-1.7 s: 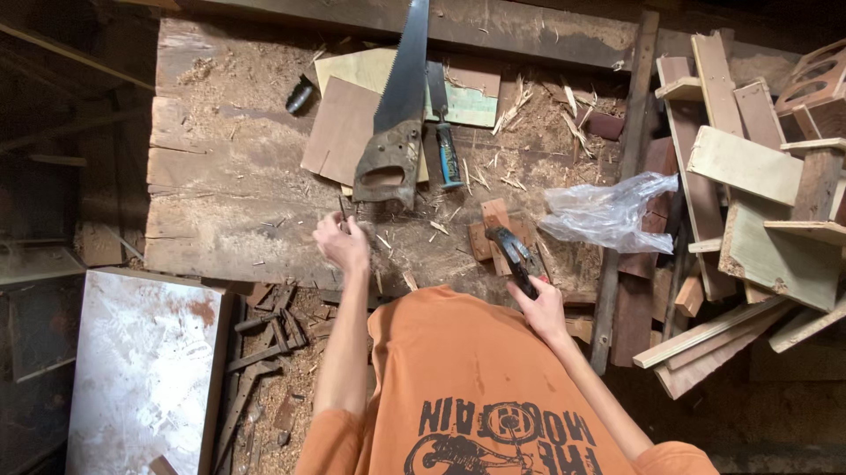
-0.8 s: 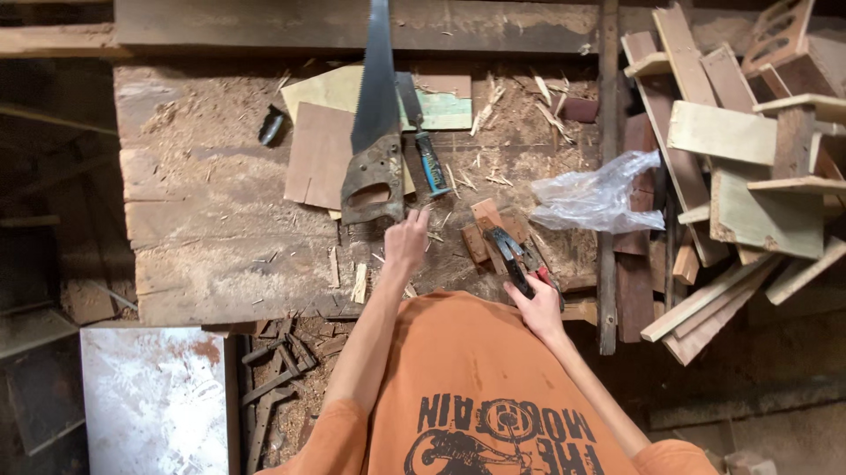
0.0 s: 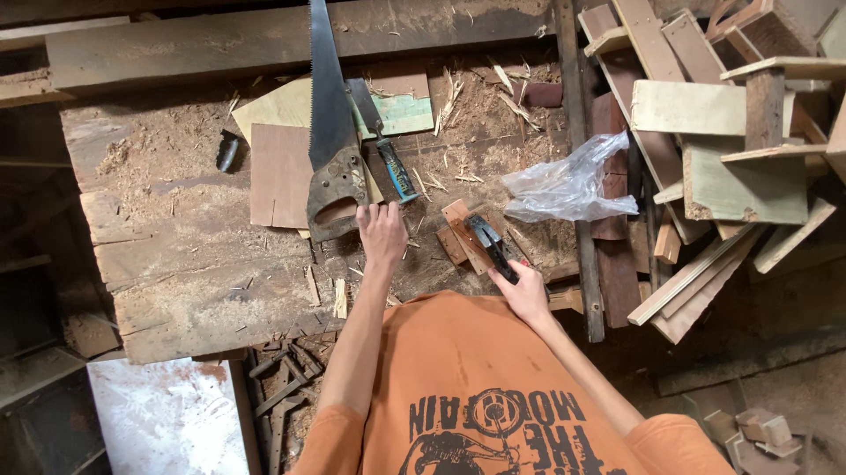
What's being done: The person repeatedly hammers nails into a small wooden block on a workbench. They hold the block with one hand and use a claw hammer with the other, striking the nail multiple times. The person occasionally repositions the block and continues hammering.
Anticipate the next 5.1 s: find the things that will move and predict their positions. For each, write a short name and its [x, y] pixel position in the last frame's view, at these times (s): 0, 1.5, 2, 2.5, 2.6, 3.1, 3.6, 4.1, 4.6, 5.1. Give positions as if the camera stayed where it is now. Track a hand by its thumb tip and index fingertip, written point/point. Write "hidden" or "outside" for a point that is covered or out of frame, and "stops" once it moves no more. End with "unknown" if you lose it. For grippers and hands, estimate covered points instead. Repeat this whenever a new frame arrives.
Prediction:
small cross-shaped wooden block assembly: [467, 236] [467, 236] [462, 249] [457, 249] [459, 247] [456, 251] stops
left hand: [394, 215]/[394, 213] [445, 237]/[442, 232] [446, 237]/[436, 216] [447, 238]/[437, 215] [448, 238]/[440, 216] [449, 241]/[439, 216] [450, 243]/[436, 218] [461, 261]/[442, 230] stops
right hand: [491, 272]/[499, 276] [506, 281]/[506, 275] [492, 276]/[495, 272] [489, 276]/[499, 275] [490, 273]/[496, 272] [496, 278]/[498, 276] stops

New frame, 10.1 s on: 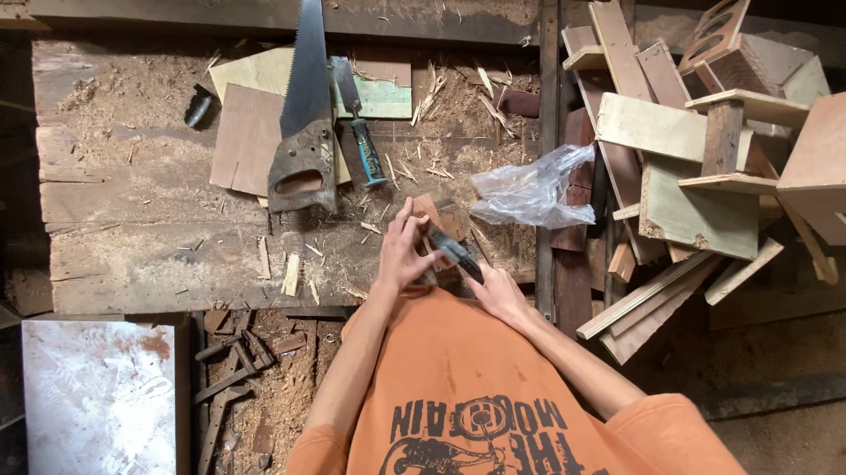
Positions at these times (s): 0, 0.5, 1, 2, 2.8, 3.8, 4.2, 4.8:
left hand: [440, 254]/[422, 221] [441, 254]/[422, 220] [442, 256]/[423, 222] [441, 257]/[421, 221] [443, 256]/[424, 220] [412, 246]/[423, 225] [432, 253]/[401, 209] [432, 253]/[406, 212]

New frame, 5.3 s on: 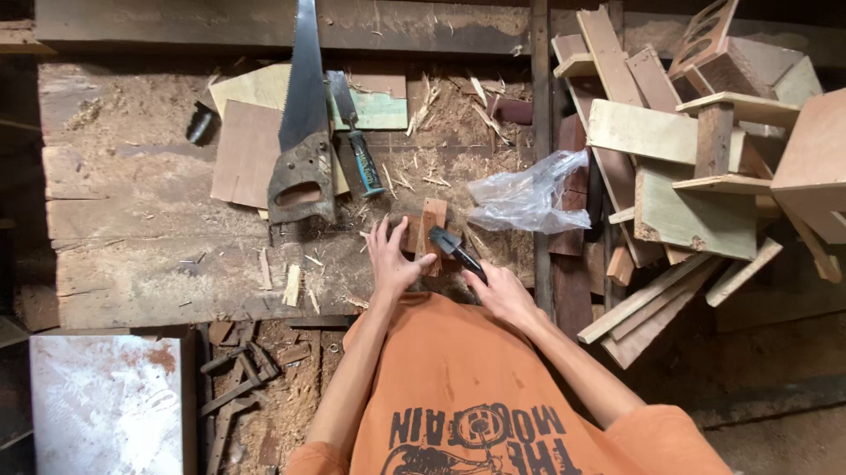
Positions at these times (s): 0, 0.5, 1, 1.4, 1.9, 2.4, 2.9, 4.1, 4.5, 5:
claw hammer with black handle: [459, 255] [459, 253] [458, 256] [458, 257] [492, 250] [487, 253] [490, 251] [461, 255] stops
small cross-shaped wooden block assembly: [431, 236] [432, 234] [431, 235] [431, 235] [431, 235] [429, 237] [419, 226] [424, 215] stops
left hand: [432, 258]/[403, 218] [432, 257]/[403, 216] [430, 256]/[403, 217] [426, 258]/[403, 212] [410, 254]/[399, 220] [406, 254]/[411, 205] [426, 248]/[391, 229] [411, 248]/[415, 211] stops
right hand: [467, 274]/[476, 281] [463, 272]/[468, 267] [465, 274]/[476, 276] [463, 277]/[465, 277] [490, 268]/[490, 276] [486, 272]/[486, 276] [490, 270]/[488, 276] [466, 274]/[477, 278] [462, 270]/[475, 275] [460, 277]/[470, 278]

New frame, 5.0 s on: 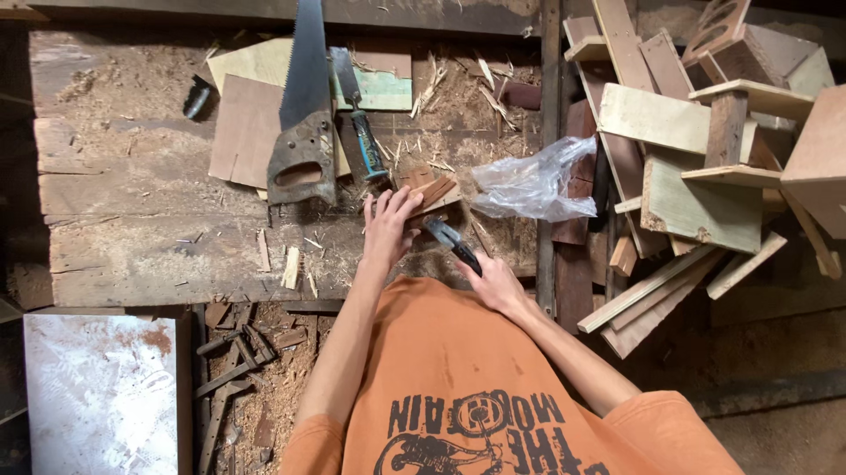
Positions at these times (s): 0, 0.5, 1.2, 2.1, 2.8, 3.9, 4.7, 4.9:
claw hammer with black handle: [456, 245] [453, 246] [481, 231] [475, 227] [480, 223] [497, 235] [487, 237] [473, 241]
left hand: [411, 233]/[417, 195] [416, 230]/[418, 194] [418, 215]/[430, 200] [428, 208]/[433, 204] [431, 209]/[435, 204] [405, 190]/[418, 175] [428, 228]/[418, 191] [434, 229]/[422, 193]
right hand: [460, 264]/[470, 265] [458, 265]/[463, 267] [483, 251]/[484, 252] [476, 246]/[477, 243] [478, 243]/[481, 238] [497, 255]/[499, 257] [484, 255]/[482, 258] [474, 260]/[480, 269]

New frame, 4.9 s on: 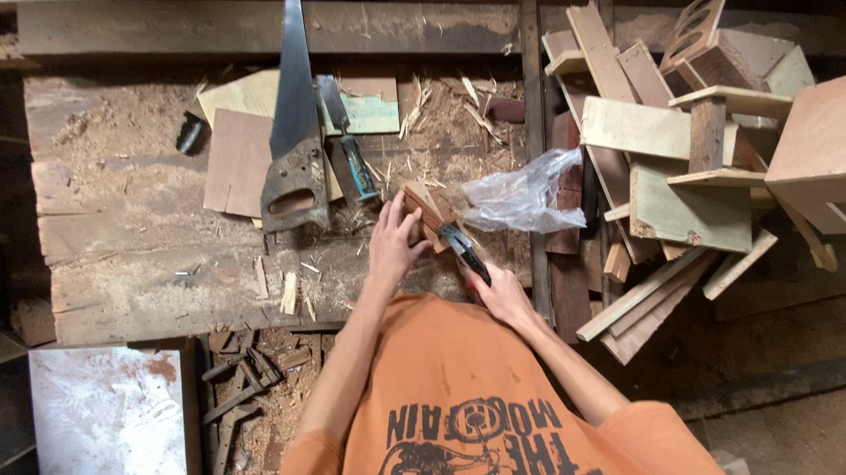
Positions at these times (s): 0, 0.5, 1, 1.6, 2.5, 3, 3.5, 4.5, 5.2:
claw hammer with black handle: [468, 255] [465, 246] [462, 236] [473, 235] [477, 244] [462, 248] [462, 256] [495, 238] [471, 228]
small cross-shaped wooden block assembly: [428, 215] [429, 217] [429, 215] [430, 217] [428, 228] [432, 229] stops
left hand: [430, 244]/[416, 210] [429, 246]/[418, 213] [431, 246]/[418, 213] [431, 245]/[416, 205] [415, 233]/[401, 237] [416, 240]/[406, 239] [417, 234]/[404, 232] [407, 239]/[400, 236] [416, 252]/[405, 249]
right hand: [470, 273]/[478, 281] [467, 265]/[470, 268] [462, 254]/[466, 236] [469, 254]/[474, 260] [476, 264]/[479, 271] [466, 268]/[467, 264] [468, 274]/[473, 274] [495, 260]/[497, 271] [475, 247]/[480, 255]

